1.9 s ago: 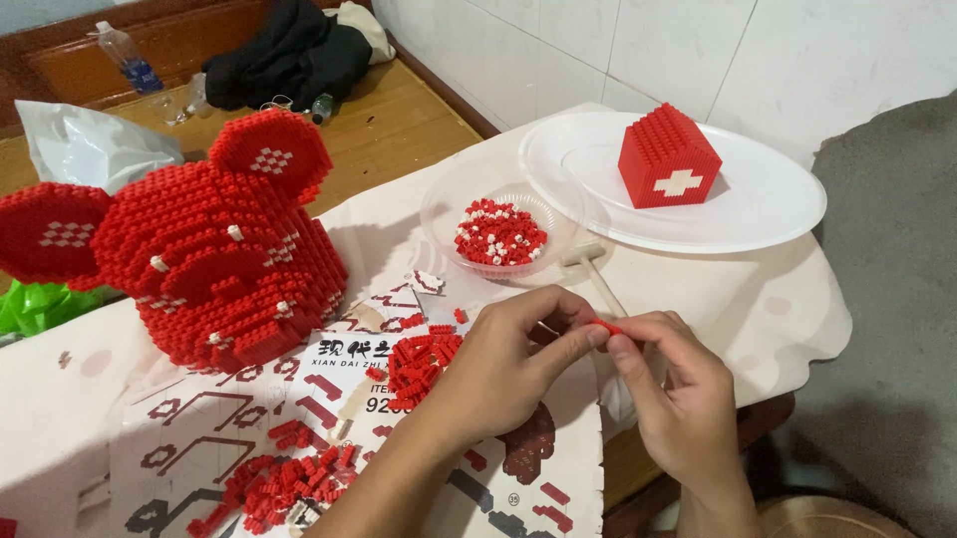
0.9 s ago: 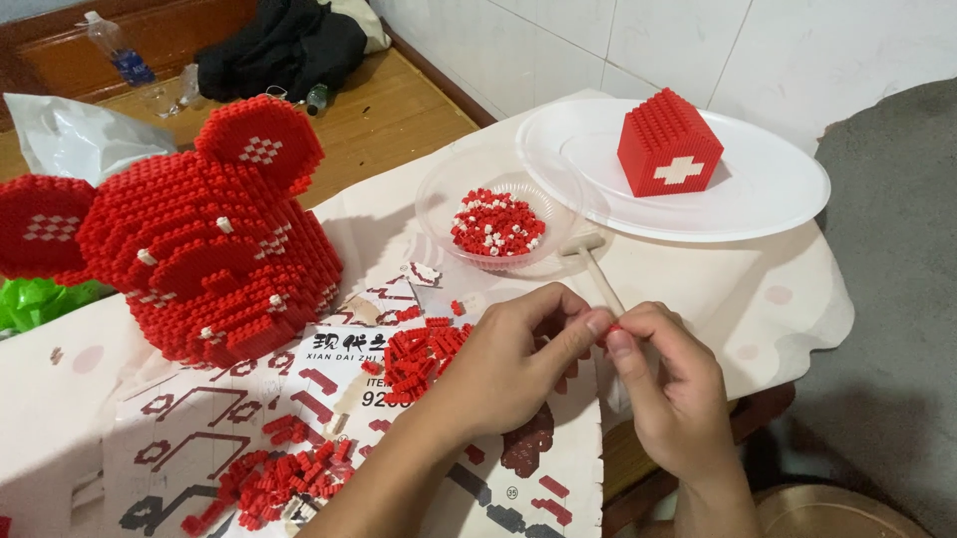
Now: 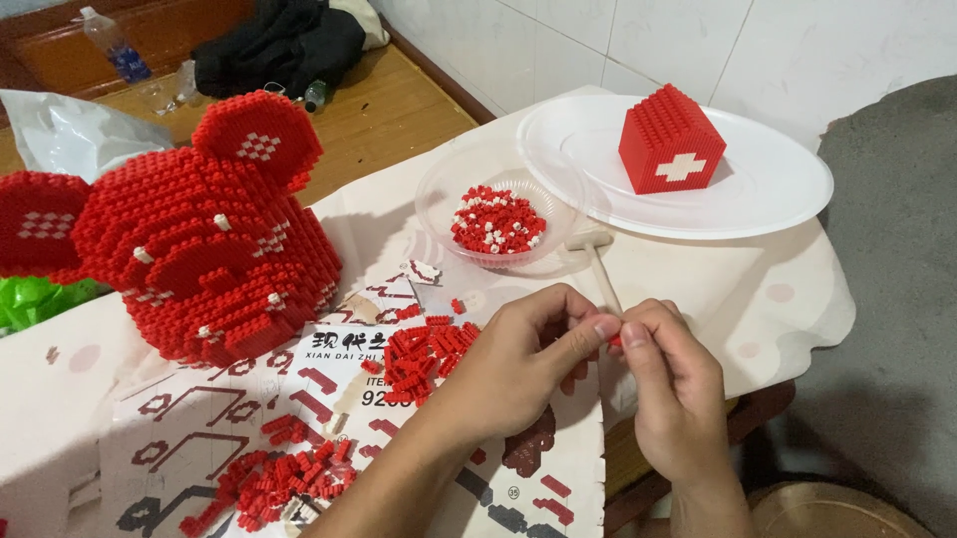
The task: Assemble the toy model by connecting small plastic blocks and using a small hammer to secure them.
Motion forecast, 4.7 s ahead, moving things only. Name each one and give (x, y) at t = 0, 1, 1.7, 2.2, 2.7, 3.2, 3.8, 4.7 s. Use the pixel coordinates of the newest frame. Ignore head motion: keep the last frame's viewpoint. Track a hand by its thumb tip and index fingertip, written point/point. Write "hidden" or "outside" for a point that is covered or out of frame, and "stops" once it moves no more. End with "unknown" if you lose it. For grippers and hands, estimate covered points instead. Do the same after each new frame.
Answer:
small red block assembly: (615, 339) (624, 339) (611, 324) (594, 321) (560, 306) stops
small cream plastic hammer: (603, 275) (603, 275) (603, 275) (603, 275) (603, 275) (622, 297) (629, 304) (642, 296)
left hand: (612, 323)/(600, 344) (616, 350)/(608, 348) (608, 340)/(615, 315) (595, 338)/(586, 318) (556, 319)/(547, 302) (559, 314)/(548, 302) (556, 310)/(550, 300) (555, 312)/(544, 313)
right hand: (633, 328)/(613, 356) (638, 346)/(629, 341) (620, 343)/(621, 323) (606, 336)/(603, 321) (616, 325)/(621, 300) (650, 340)/(648, 315) (659, 339)/(647, 356) (697, 355)/(669, 357)

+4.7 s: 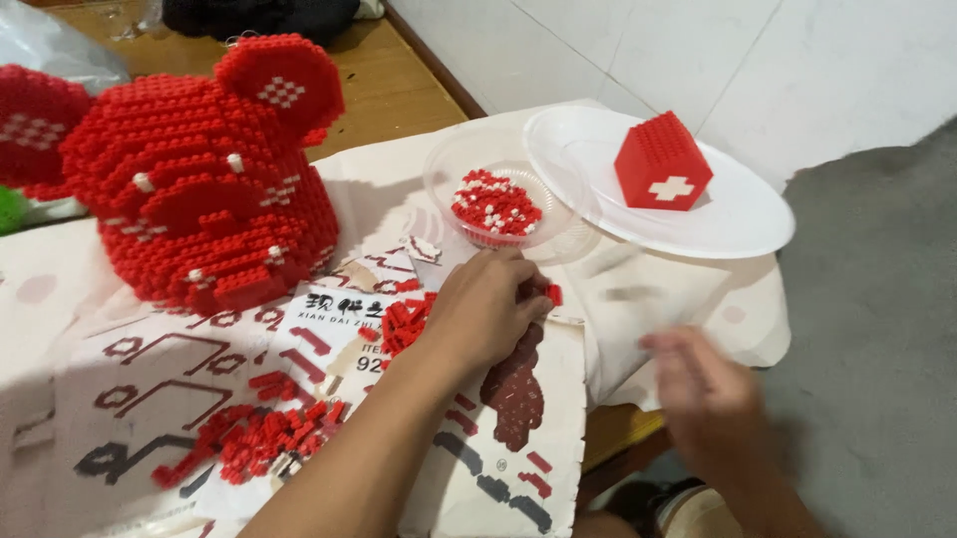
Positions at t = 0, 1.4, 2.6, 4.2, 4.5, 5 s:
small cream plastic hammer: (628, 296) hidden (647, 285) hidden hidden (616, 504)
left hand: (547, 301)/(535, 301) (546, 300)/(541, 298) (545, 303)/(527, 308) (624, 327)/(605, 317) outside unknown
right hand: (670, 354)/(644, 354) (634, 349)/(624, 352) (693, 358)/(675, 339) unknown

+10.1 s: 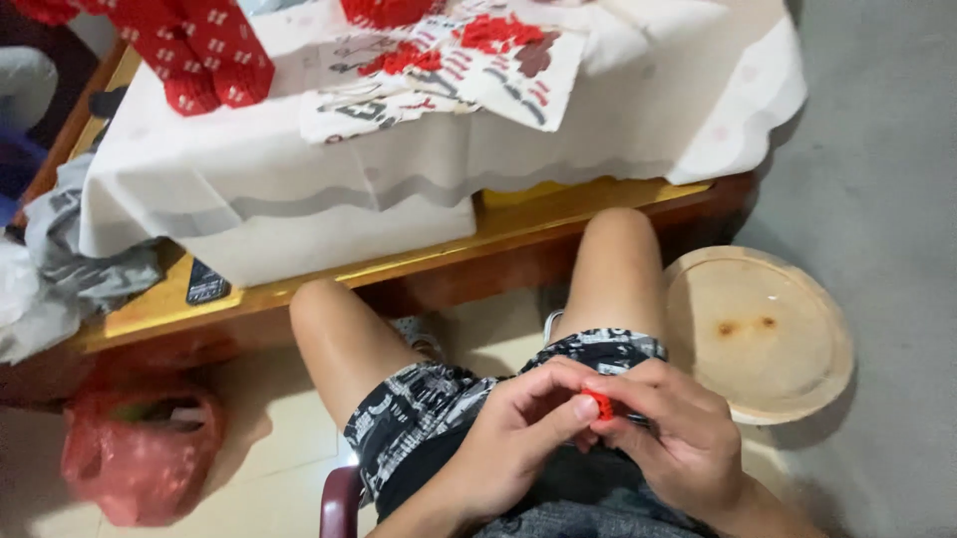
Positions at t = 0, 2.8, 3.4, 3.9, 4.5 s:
small red block assembly: (600, 403) hidden hidden outside (550, 0)
left hand: (594, 402)/(607, 398) (209, 416)/(183, 406) (289, 17)/outside (409, 24)/(420, 18) outside

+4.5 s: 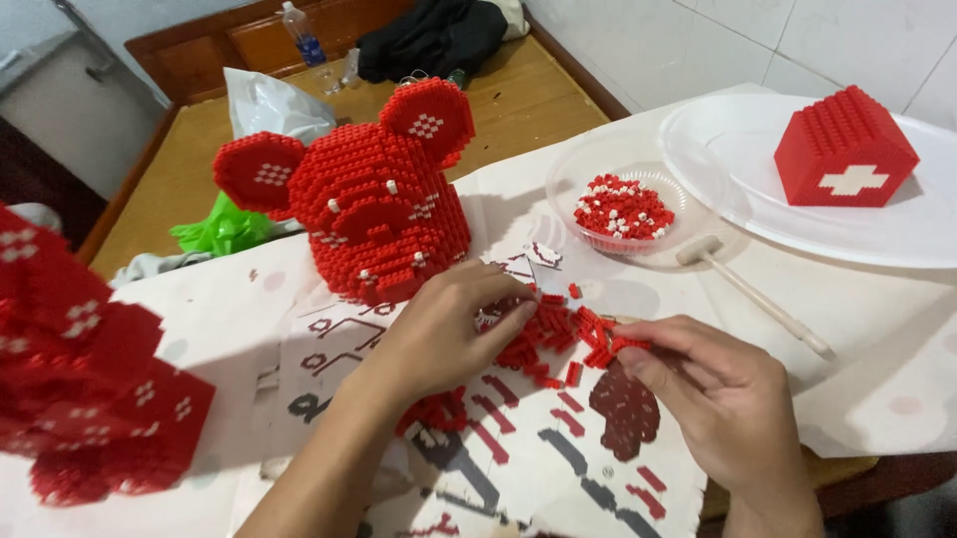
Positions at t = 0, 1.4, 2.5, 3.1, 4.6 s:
small red block assembly: (628, 342) (615, 338) outside outside outside
left hand: (529, 310)/(534, 303) (500, 303)/(512, 296) outside outside outside
right hand: (627, 360)/(615, 334) (614, 357)/(607, 332) outside outside outside

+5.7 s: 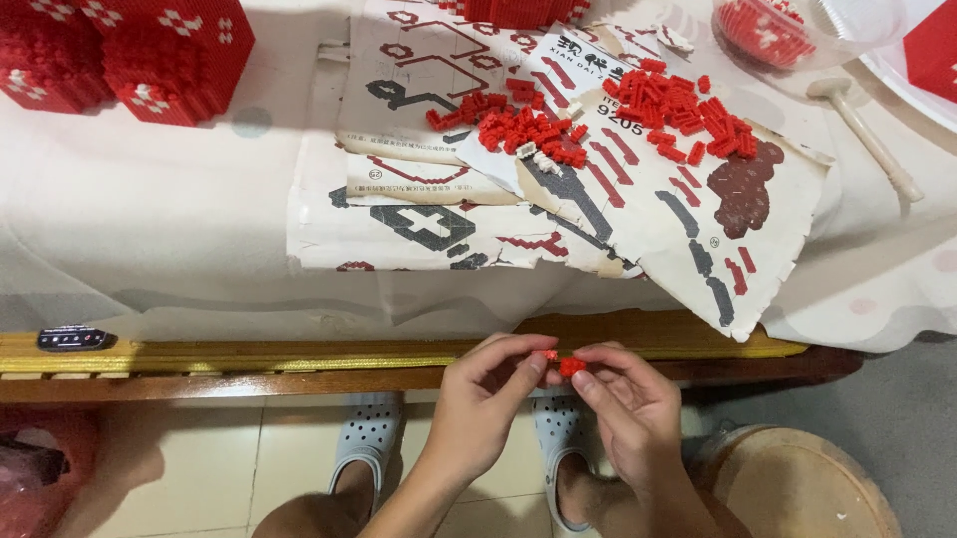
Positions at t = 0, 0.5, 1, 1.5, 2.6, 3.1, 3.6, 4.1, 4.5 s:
small red block assembly: (571, 366) (570, 363) (568, 364) (566, 363) (560, 373) (561, 379) stops
left hand: (541, 360)/(555, 346) (543, 360)/(557, 350) (542, 362)/(556, 351) (543, 364)/(556, 351) (545, 369)/(561, 356) (547, 374)/(561, 363) stops
right hand: (577, 381)/(576, 357) (577, 378)/(574, 355) (576, 381)/(574, 356) (575, 381)/(574, 358) (568, 389)/(569, 375) (569, 391)/(570, 382) stops

